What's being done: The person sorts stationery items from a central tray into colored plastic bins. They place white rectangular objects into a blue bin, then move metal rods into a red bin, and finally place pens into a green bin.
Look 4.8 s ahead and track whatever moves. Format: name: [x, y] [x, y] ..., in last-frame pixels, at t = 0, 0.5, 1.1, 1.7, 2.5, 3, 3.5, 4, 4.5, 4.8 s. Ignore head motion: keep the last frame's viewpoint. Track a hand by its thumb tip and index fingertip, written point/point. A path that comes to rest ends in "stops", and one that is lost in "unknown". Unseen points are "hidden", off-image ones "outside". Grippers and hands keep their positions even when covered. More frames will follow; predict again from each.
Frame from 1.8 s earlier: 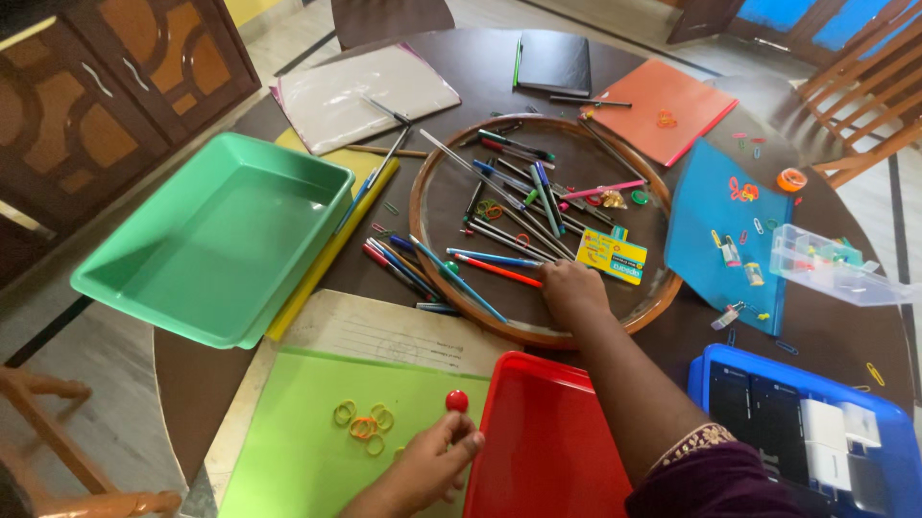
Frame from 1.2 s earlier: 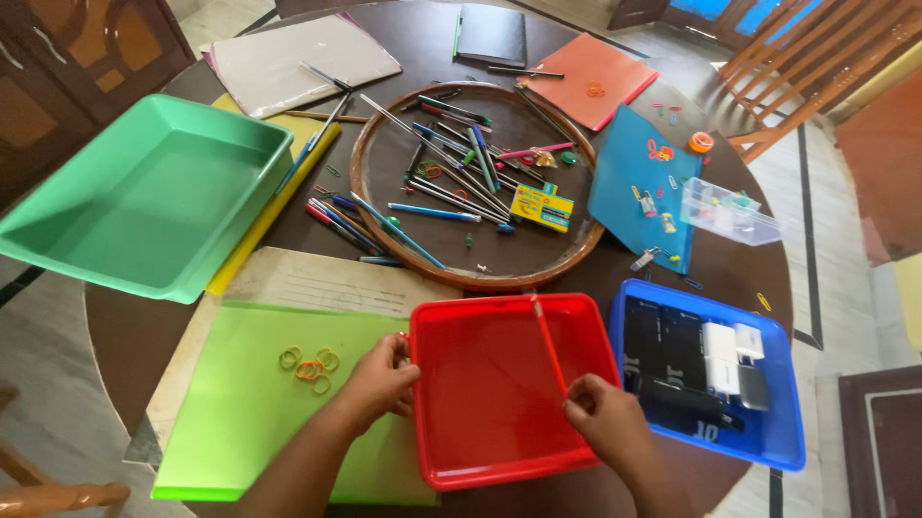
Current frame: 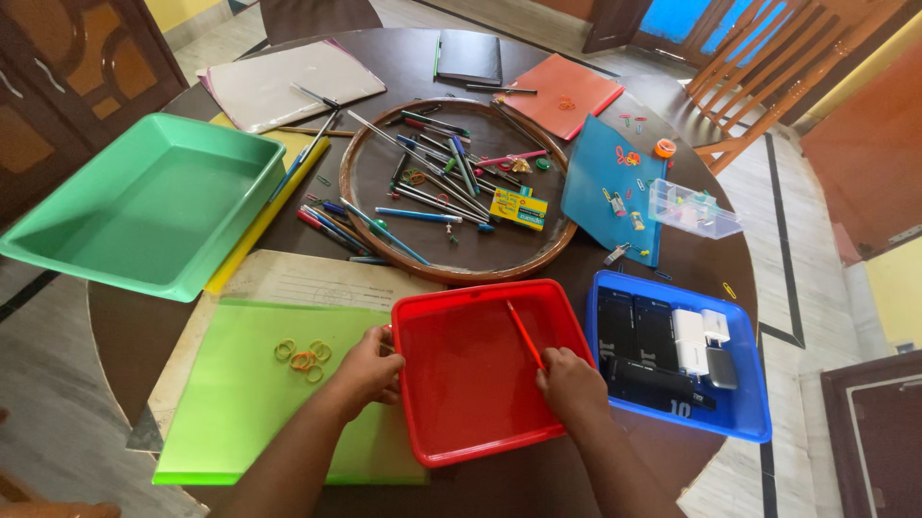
red plastic bin: [490, 370] [502, 399] [495, 399] [495, 399] [495, 399] [495, 399] [498, 381] [511, 369] [447, 302] [447, 302]
red pencil: [526, 335] [464, 328] [466, 326] [460, 316] [460, 316] hidden hidden hidden hidden hidden
light blue pencil: [385, 232] [385, 232] [385, 232] [385, 232] [385, 232] [349, 214] [477, 304] [490, 331] [455, 329] [455, 329]
left hand: [402, 359]/[399, 342] [407, 360]/[410, 343] [401, 345]/[403, 336] [413, 360]/[409, 350] [415, 364]/[410, 359] [421, 372]/[416, 367] [411, 351]/[407, 330] [412, 349]/[413, 322] [345, 313]/[341, 305] [302, 310]/[297, 299]
right hand: [539, 371]/[544, 360] [498, 334]/[495, 320] [491, 325]/[497, 323] [469, 223]/[468, 216] [446, 192]/[447, 188] [347, 215]/[357, 214] [447, 301]/[442, 294] [463, 336]/[450, 320] [414, 272]/[410, 265] [350, 225]/[344, 225]

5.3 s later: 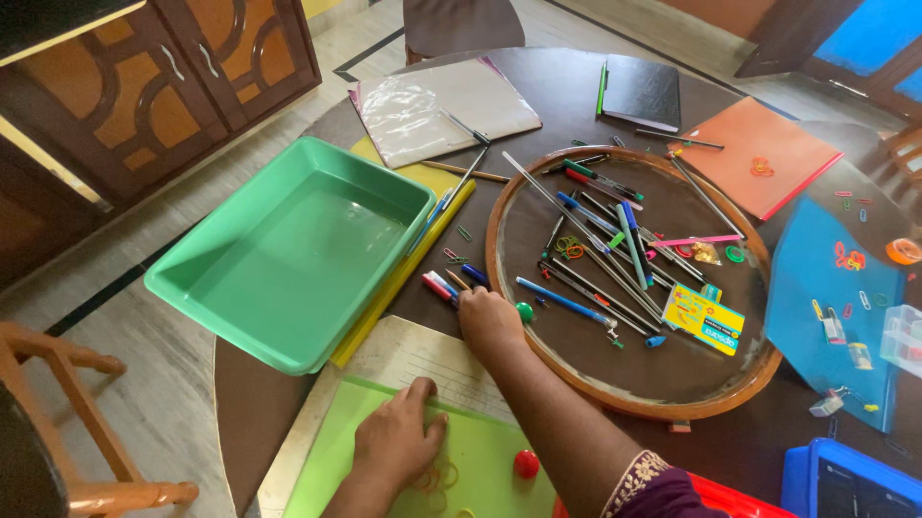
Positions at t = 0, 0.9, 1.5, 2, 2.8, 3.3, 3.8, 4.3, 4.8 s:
pink pencil: [696, 240] [696, 240] [696, 240] [696, 240] [696, 240] [696, 240] [696, 240] [716, 239] [707, 321]
small yellow box: [703, 319] [703, 319] [757, 350] [706, 326] stops
left hand: [442, 418]/[428, 393] [446, 421]/[426, 386] [448, 420]/[426, 384] [447, 420]/[426, 384] [396, 313]/[381, 277] [428, 340]/[423, 304] [454, 403]/[442, 344] [422, 374]/[430, 350] [502, 428]/[493, 378]
right hand: [469, 307]/[470, 303] [611, 290]/[621, 265] [679, 308]/[680, 300] [626, 303]/[632, 288] [597, 340]/[601, 310] [612, 352]/[613, 326] [679, 272]/[669, 249] [667, 256]/[670, 248] [749, 388]/[762, 380]

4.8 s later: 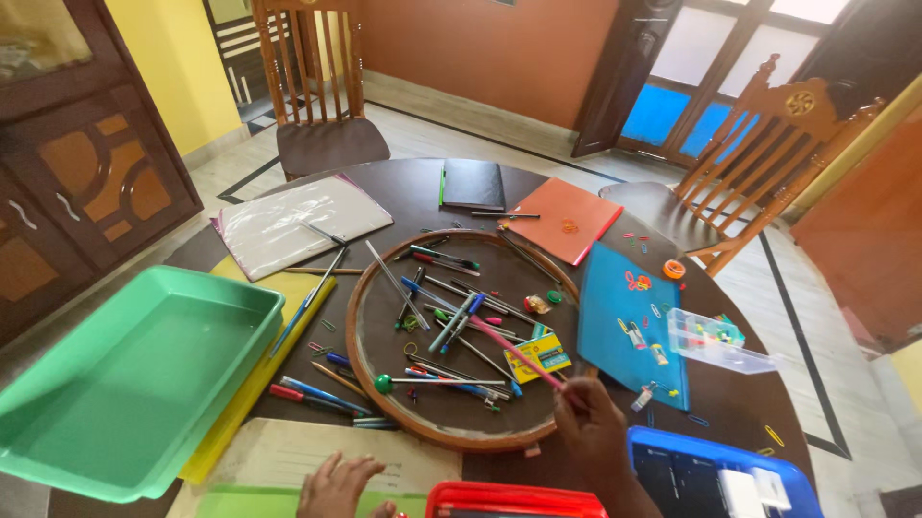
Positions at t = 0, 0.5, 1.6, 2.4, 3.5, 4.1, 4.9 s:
red plastic bin: [516, 502] outside outside outside outside outside outside
pink pencil: [516, 353] outside outside stops
dark striped pencil: [447, 381] [447, 381] [447, 381] outside outside stops
dark striped pencil: hidden hidden hidden [455, 386] [459, 380] [465, 449] outside
left hand: [388, 507]/[376, 458] outside/[404, 512] outside/[390, 515] outside/[408, 516] outside outside outside
right hand: [558, 398]/[564, 389] outside [501, 450]/[507, 443] outside/[520, 509] [493, 383]/[486, 370] [520, 464]/[511, 448] outside

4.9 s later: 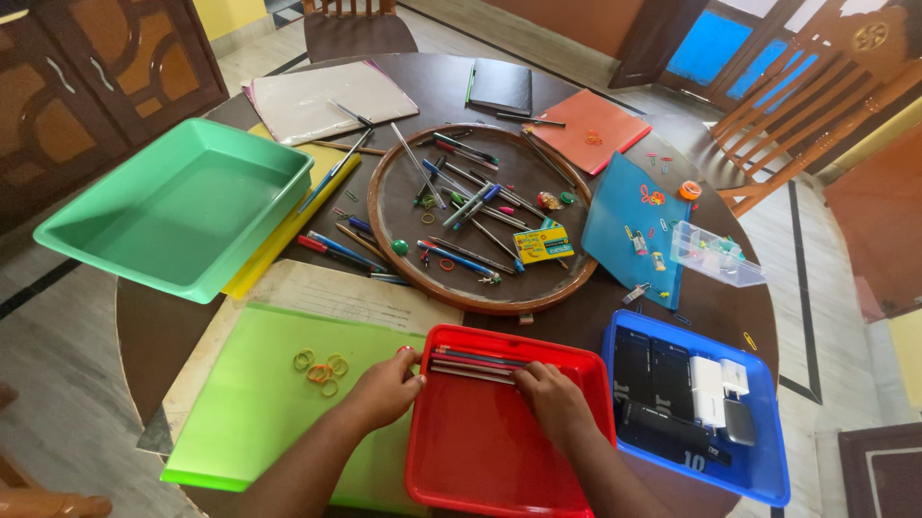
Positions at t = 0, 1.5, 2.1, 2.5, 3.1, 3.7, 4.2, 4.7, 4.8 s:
red plastic bin: [504, 424] [503, 410] [505, 418] [495, 392] [517, 409] [512, 423] [513, 425] [481, 364] [481, 364]
dark striped pencil: [473, 255] [482, 379] stops
dark striped pencil: hidden [467, 254] [467, 254] [467, 253] [542, 230] [483, 398] [480, 383] stops
left hand: [422, 376]/[421, 359] [419, 375]/[421, 355] [423, 377]/[421, 359] [426, 382]/[428, 359] [424, 378]/[424, 360] [423, 376]/[421, 363] [423, 380]/[420, 364] [424, 385]/[415, 377] [422, 386]/[414, 376]
right hand: [521, 389]/[515, 374] [537, 388]/[531, 378] [523, 346]/[524, 341] [500, 267]/[496, 256] [545, 276]/[551, 240] [489, 398]/[490, 393] [465, 385]/[466, 376] [506, 238]/[500, 227] [502, 234]/[500, 221]

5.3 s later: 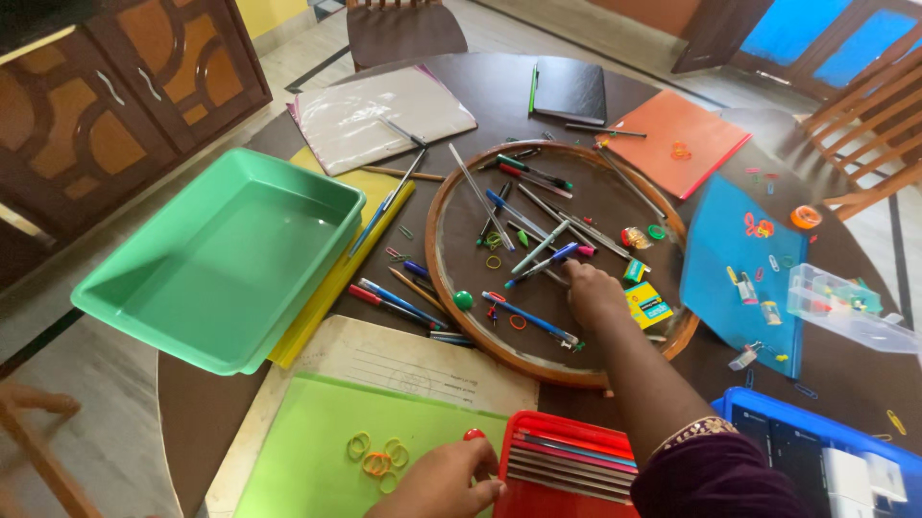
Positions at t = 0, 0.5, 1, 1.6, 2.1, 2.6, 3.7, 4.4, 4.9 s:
red plastic bin: [569, 468] outside outside outside outside outside [570, 447] [592, 512] [590, 499]
dark striped pencil: [555, 273] [631, 292] outside [580, 503] [561, 494] [559, 492] hidden [574, 503] [574, 503]
dark striped pencil: hidden hidden hidden [616, 263] [616, 263] [616, 263] [591, 213] [556, 501] [572, 505]
left hand: [499, 489]/[489, 473] [493, 476]/[481, 465] [490, 468]/[482, 455] [490, 469]/[482, 454] [492, 470]/[483, 455] [493, 475]/[486, 456] [493, 476]/[486, 464] [491, 452]/[491, 434] [494, 465]/[490, 448]
right hand: [577, 283]/[571, 271] [630, 320]/[630, 309] outside/[617, 516] outside/[648, 510] outside/[616, 515] [603, 502]/[616, 492] [613, 243]/[615, 239] [593, 515]/[591, 505] [621, 405]/[622, 396]

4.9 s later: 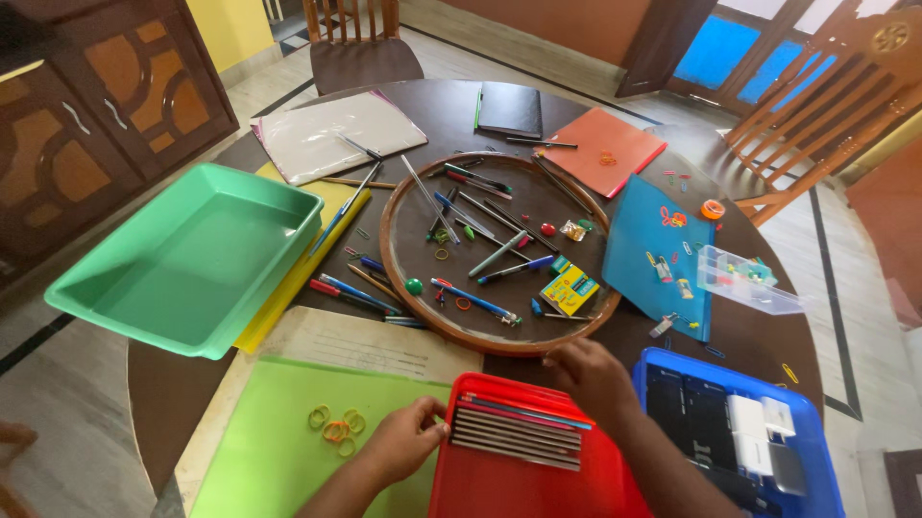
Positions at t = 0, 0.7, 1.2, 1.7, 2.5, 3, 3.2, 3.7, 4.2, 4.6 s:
red plastic bin: [533, 453] [522, 411] [527, 465] [535, 472] [517, 444] [502, 405] [501, 413] [541, 476] [534, 463] [532, 470]
dark striped pencil: [519, 224] [530, 199] [588, 416] [504, 500] [489, 468] stops
dark striped pencil: [490, 213] [490, 213] [490, 213] [490, 213] [490, 213] [487, 208] [485, 204] [591, 199] [499, 457] [489, 449]
right hand: [552, 365]/[554, 359] [558, 238]/[562, 232] [592, 347]/[581, 333] [530, 473]/[513, 463] [522, 322]/[523, 318] [498, 245]/[502, 240] [500, 236]/[505, 231] [582, 221]/[585, 215] [538, 469]/[528, 452] [529, 453]/[530, 448]

